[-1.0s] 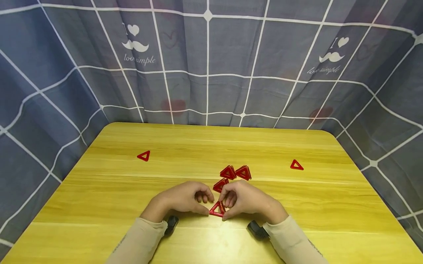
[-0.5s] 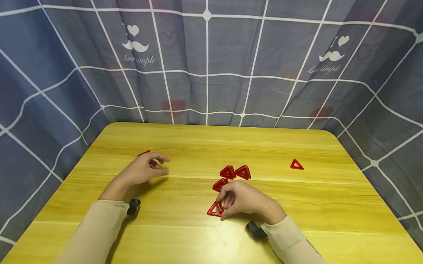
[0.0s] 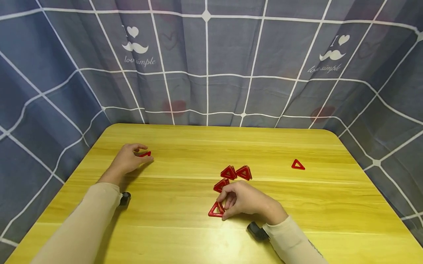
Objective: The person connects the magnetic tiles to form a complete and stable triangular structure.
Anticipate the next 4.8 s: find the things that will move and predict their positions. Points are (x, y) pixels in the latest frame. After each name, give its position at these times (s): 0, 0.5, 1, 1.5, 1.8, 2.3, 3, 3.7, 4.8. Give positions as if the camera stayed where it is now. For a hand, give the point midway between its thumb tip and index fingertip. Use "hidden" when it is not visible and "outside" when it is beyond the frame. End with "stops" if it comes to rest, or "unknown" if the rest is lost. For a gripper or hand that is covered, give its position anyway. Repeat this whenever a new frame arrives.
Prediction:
red triangular magnetic tile: (145, 155) (147, 155) (163, 157) (194, 181) (206, 199) (211, 207) hidden hidden hidden
left hand: (147, 154) (145, 157) (162, 159) (193, 186) (206, 205) (211, 212) (211, 212) (210, 214) (215, 214)
right hand: (219, 215) (218, 214) (218, 213) (218, 213) (218, 213) (219, 214) (219, 216) (220, 210) (288, 168)

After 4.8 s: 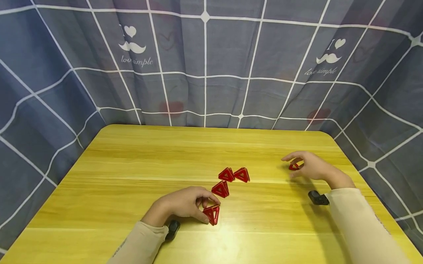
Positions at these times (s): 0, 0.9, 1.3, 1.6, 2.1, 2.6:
red triangular magnetic tile: (294, 167) (292, 165) (291, 166) (281, 172) (254, 193) (231, 209)
right hand: (286, 170) (290, 170) (288, 170) (279, 177) (251, 197) (227, 215)

